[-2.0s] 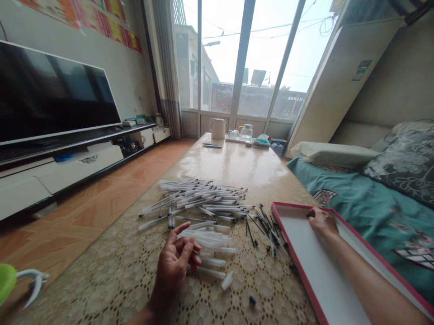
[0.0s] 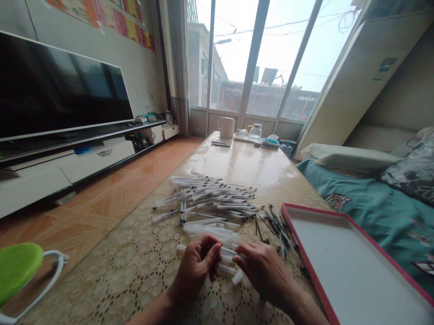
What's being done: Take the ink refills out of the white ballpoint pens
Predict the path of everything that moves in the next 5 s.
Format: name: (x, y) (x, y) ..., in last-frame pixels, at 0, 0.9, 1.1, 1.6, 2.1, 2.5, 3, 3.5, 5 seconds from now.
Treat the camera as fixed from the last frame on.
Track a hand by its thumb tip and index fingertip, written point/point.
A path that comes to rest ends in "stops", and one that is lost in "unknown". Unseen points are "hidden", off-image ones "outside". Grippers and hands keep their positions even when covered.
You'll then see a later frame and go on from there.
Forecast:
white ballpoint pen: (229, 252) (229, 256) (228, 254) (227, 252) (254, 237) (251, 232) (235, 243) (222, 240) (222, 240)
left hand: (220, 245)/(219, 248) (224, 247)/(219, 255) (222, 244)/(218, 253) (221, 244)/(216, 252) (201, 227)/(197, 234) (210, 230)/(210, 222) (221, 244)/(220, 234) (213, 237)/(215, 235) (213, 236)/(214, 236)
right hand: (237, 257)/(241, 262) (235, 259)/(241, 272) (235, 259)/(242, 268) (234, 257)/(242, 267) (252, 244)/(259, 254) (252, 239)/(256, 251) (240, 250)/(239, 258) (247, 242)/(245, 261) (245, 243)/(244, 255)

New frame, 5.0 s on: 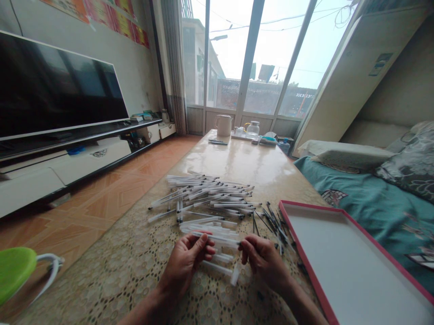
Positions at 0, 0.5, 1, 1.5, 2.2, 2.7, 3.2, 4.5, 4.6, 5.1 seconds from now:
white ballpoint pen: (218, 239) (218, 238) (218, 238) (218, 238) (217, 237) (202, 232) (203, 231) hidden hidden hidden
thin ink refill: hidden hidden hidden hidden (238, 242) (279, 214) (275, 222) hidden hidden hidden
left hand: (210, 236)/(210, 236) (209, 237)/(211, 236) (209, 236)/(211, 235) (209, 237)/(211, 236) (209, 234)/(210, 234) (198, 228)/(197, 226) (196, 229)/(184, 215) (195, 229)/(190, 223) (196, 229)/(191, 222) (200, 229)/(196, 225)
right hand: (242, 242)/(241, 254) (239, 245)/(238, 248) (242, 241)/(239, 255) (240, 243)/(239, 251) (240, 243)/(241, 244) (287, 218)/(290, 222) (276, 223)/(276, 220) (226, 217)/(221, 219) (226, 218)/(221, 220) (248, 217)/(244, 217)

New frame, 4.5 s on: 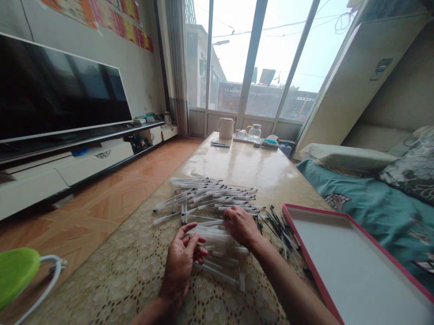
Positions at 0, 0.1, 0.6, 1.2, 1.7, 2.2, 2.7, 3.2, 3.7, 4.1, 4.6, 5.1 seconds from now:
white ballpoint pen: (224, 209) (224, 210) (230, 213) (232, 260) (229, 256) (231, 260) (229, 256) (255, 236) (232, 253) (225, 242) stops
left hand: (202, 231)/(196, 225) (202, 231)/(196, 225) (206, 232)/(202, 228) (225, 255)/(224, 259) (222, 245)/(222, 253) (227, 250)/(226, 259) (214, 239)/(214, 247) (216, 236)/(214, 223) (235, 259)/(237, 252) (214, 236)/(216, 236) stops
right hand: (230, 220)/(226, 222) (230, 221)/(225, 223) (254, 220)/(249, 220) (240, 267)/(242, 287) (238, 262)/(241, 268) (236, 263)/(243, 280) (242, 259)/(248, 268) (257, 241)/(262, 253) (237, 258)/(235, 263) (253, 243)/(252, 263) (246, 249)/(247, 263) (247, 248)/(247, 263)

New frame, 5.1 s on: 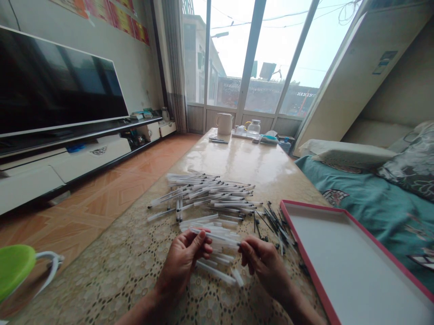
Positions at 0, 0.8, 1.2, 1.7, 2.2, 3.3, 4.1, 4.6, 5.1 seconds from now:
white ballpoint pen: (218, 237) (219, 238) (219, 238) (219, 237) (218, 237) (208, 234) hidden hidden hidden
left hand: (208, 233)/(209, 234) (209, 234)/(209, 235) (209, 234)/(210, 234) (210, 234)/(210, 234) (210, 234)/(210, 234) (202, 229)/(200, 224) (195, 229)/(192, 224) (194, 230)/(193, 225) (216, 303)/(230, 261)
right hand: (242, 245)/(242, 260) (243, 242)/(243, 256) (242, 243)/(242, 254) (241, 244)/(239, 248) (242, 242)/(239, 254) (294, 221)/(294, 219) (239, 219)/(234, 220) (241, 217)/(237, 220) (255, 231)/(253, 233)

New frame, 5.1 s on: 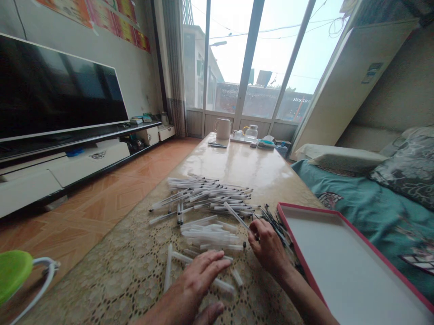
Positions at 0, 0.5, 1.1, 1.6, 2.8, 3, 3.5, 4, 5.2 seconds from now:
white ballpoint pen: (238, 218) (240, 223) (241, 222) (228, 243) (248, 233) (240, 234) (220, 243) (218, 238) (218, 237)
left hand: (217, 300)/(230, 260) (194, 299)/(208, 253) (222, 243)/(227, 220) (213, 244)/(216, 245) (204, 230)/(207, 220) (204, 231)/(207, 217) (217, 242)/(218, 242) (211, 237)/(211, 235) (211, 236)/(210, 236)
right hand: (253, 233)/(251, 235) (250, 239)/(250, 244) (256, 238)/(254, 240) (244, 250)/(242, 248) (252, 239)/(254, 246) (246, 243)/(245, 251) (241, 248)/(238, 259) (244, 244)/(241, 260) (243, 243)/(239, 258)

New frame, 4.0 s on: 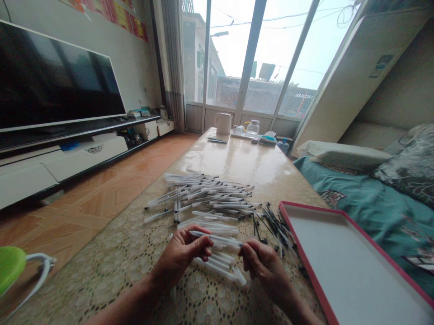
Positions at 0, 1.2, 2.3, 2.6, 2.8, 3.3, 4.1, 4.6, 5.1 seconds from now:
thin ink refill: hidden hidden hidden hidden hidden hidden (242, 244) (288, 218) hidden
left hand: (210, 238)/(210, 236) (210, 237)/(208, 236) (213, 238)/(211, 239) (214, 240)/(212, 240) (213, 239)/(211, 239) (212, 238)/(210, 238) (211, 237)/(209, 237) (209, 236)/(207, 234) (203, 232)/(194, 211)
right hand: (245, 246)/(241, 262) (244, 244)/(239, 260) (243, 245)/(242, 259) (242, 245)/(243, 256) (245, 242)/(243, 259) (243, 244)/(242, 259) (242, 244)/(246, 251) (297, 223)/(299, 226) (261, 230)/(259, 227)

